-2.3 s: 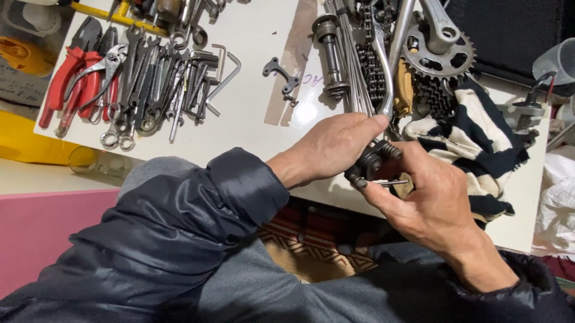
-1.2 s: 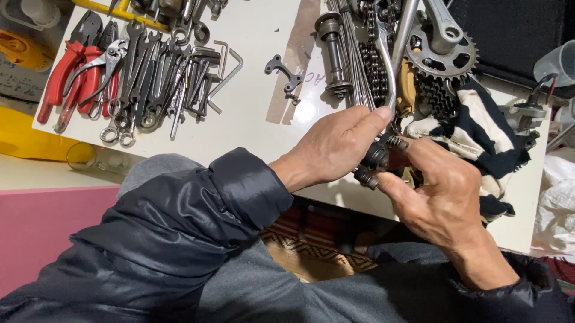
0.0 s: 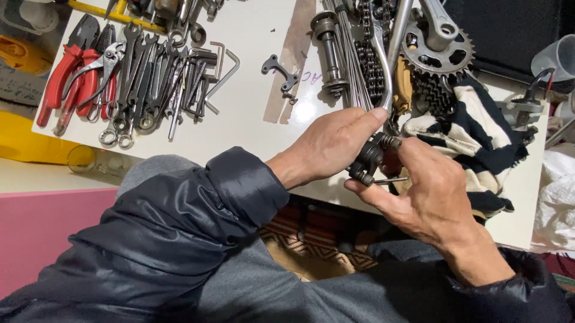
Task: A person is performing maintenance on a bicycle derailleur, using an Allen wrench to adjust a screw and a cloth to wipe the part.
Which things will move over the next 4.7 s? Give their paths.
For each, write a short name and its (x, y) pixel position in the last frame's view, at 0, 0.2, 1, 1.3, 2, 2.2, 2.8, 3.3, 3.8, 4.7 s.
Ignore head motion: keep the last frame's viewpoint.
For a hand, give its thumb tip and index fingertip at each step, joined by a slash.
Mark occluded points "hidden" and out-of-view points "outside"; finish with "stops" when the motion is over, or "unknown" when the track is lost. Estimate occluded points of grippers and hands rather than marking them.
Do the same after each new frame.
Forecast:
black derailleur-like mechanism with spring bolts: (370, 157) (370, 158) (362, 143) (360, 139) (357, 141) (358, 142) (355, 150) (356, 149) (346, 118) (347, 129)
dark Allen wrench: (390, 180) (390, 180) (390, 180) (366, 182) (401, 142) (393, 149) (375, 153) (377, 152) (347, 180) (355, 181)
dark Allen wrench: hidden hidden hidden (362, 166) (362, 166) (362, 166) (362, 166) (362, 166) (362, 166) (378, 140)
left hand: (383, 107)/(353, 139) (382, 109)/(352, 138) (373, 92)/(356, 131) (375, 87)/(382, 119) (374, 90)/(370, 139) (376, 92)/(370, 114) (381, 104)/(368, 141) (383, 108)/(380, 139) (361, 74)/(364, 77) (369, 84)/(375, 104)
right hand: (350, 184)/(405, 174) (363, 178)/(397, 172) (362, 174)/(381, 132) (374, 189)/(379, 180) (404, 154)/(398, 140) (396, 157)/(390, 144) (381, 156)/(381, 147) (382, 158)/(382, 145) (357, 181)/(365, 189) (339, 156)/(346, 151)

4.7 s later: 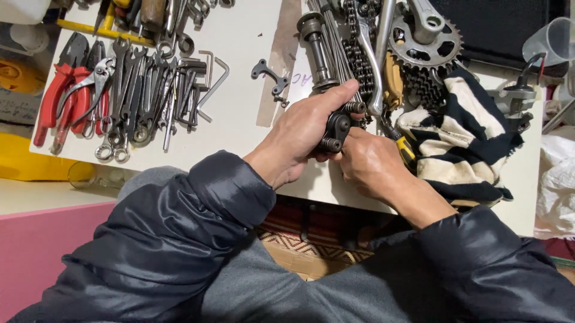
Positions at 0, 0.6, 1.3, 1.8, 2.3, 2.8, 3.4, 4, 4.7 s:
black derailleur-like mechanism with spring bolts: (337, 127) (342, 129) (342, 136) (342, 142) (337, 141) (337, 129) (339, 120) (340, 129) (339, 128)
dark Allen wrench: (369, 136) (378, 119) (364, 137) (360, 146) (353, 143) (350, 135) (356, 128) (362, 157) (361, 156)
left hand: (354, 82)/(364, 101) (360, 82)/(369, 116) (367, 96)/(368, 108) (366, 102)/(329, 131) (360, 93)/(335, 128) (347, 85)/(342, 113) (335, 68)/(348, 100) (344, 74)/(359, 111) (342, 75)/(347, 115)
right hand: (335, 154)/(342, 149) (388, 127)/(378, 114) (376, 140)/(372, 134) (371, 144)/(367, 141) (364, 145)/(364, 143) (363, 139)/(357, 144) (355, 133)/(360, 136) (324, 158)/(362, 110) (328, 161)/(356, 113)

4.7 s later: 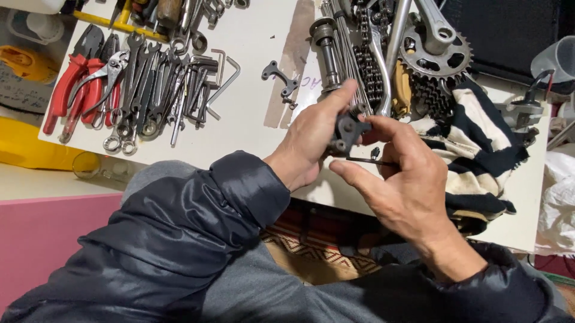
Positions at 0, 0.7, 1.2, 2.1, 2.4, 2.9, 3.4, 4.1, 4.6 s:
black derailleur-like mechanism with spring bolts: (348, 132) (337, 112) (349, 127) (350, 136) (350, 139) stops
dark Allen wrench: (368, 161) (343, 167) (347, 164) (354, 158) stops
left hand: (353, 80)/(356, 119) (334, 63)/(355, 95) (352, 74)/(362, 91) (358, 82)/(369, 102) (364, 87)/(344, 121) (367, 93)/(377, 117) (363, 88)/(359, 125) (362, 83)/(351, 122) (363, 83)/(348, 125)
right hand: (335, 164)/(365, 118) (345, 170)/(356, 168) (336, 155)/(366, 110) (333, 164)/(365, 130) (357, 156)/(368, 136) (351, 163)/(367, 136) (334, 169)/(364, 135) (331, 180)/(365, 132) (337, 171)/(364, 133)

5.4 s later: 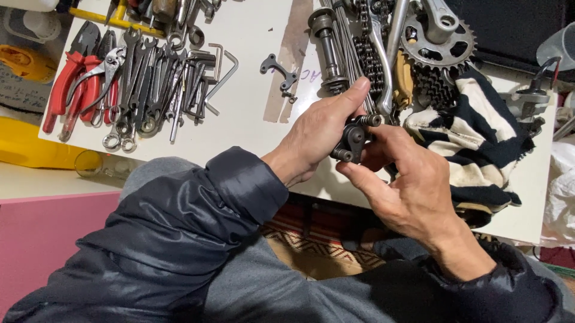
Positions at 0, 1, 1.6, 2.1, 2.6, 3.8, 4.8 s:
black derailleur-like mechanism with spring bolts: (353, 139) (323, 103) (299, 97) (256, 62) (260, 61) (244, 88) (247, 65)
left hand: (366, 78)/(362, 125) (319, 51)/(323, 56) (312, 56)/(312, 79) (254, 17)/(267, 52) (257, 16)/(276, 54) (244, 34)/(261, 79) (242, 17)/(265, 49)
right hand: (343, 169)/(368, 131) (405, 128)/(403, 112) (380, 155)/(388, 130) (374, 151)/(385, 139) (368, 151)/(388, 146) (314, 119)/(314, 111) (287, 99)/(303, 95)

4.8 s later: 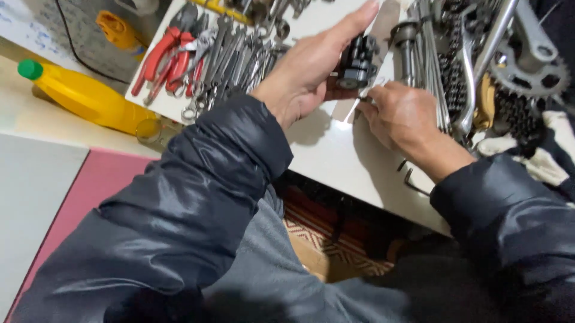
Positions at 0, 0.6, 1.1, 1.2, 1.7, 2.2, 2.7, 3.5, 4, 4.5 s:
black derailleur-like mechanism with spring bolts: (356, 63) (366, 65) (374, 67) (376, 67) (424, 77) (439, 95) (437, 93) (436, 97) (433, 104) (436, 92)
small black clamp piece: hidden hidden hidden hidden hidden (485, 87) (476, 80) hidden hidden hidden
right hand: (357, 104)/(373, 102) (372, 108)/(382, 109) (396, 94)/(397, 98) (412, 93)/(412, 95) (470, 99)/(481, 82) (465, 98)/(476, 81) (459, 96)/(467, 82) (450, 92)/(463, 82) (445, 96)/(463, 80) (450, 93)/(464, 85)

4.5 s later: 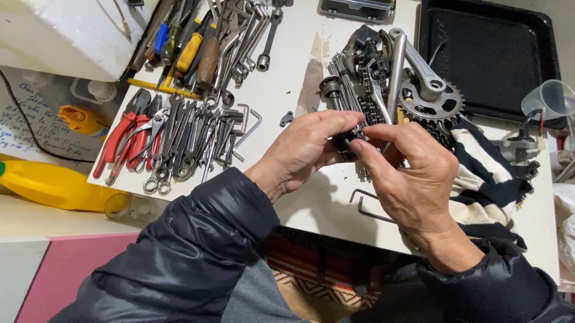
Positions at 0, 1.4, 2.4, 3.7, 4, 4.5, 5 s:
black derailleur-like mechanism with spring bolts: (348, 139) (352, 142) (303, 91) (284, 108) (292, 108) (314, 118) (320, 123)
left hand: (351, 119)/(365, 116) (358, 139)/(370, 112) (289, 81)/(308, 63) (280, 76)/(293, 86) (277, 74)/(300, 87) (312, 90)/(326, 94) (319, 93)/(327, 98)
right hand: (356, 139)/(364, 132) (362, 136)/(368, 134) (346, 144)/(341, 136) (333, 143)/(331, 142) (316, 126)/(318, 120) (321, 118)/(322, 111) (336, 113)/(332, 110)

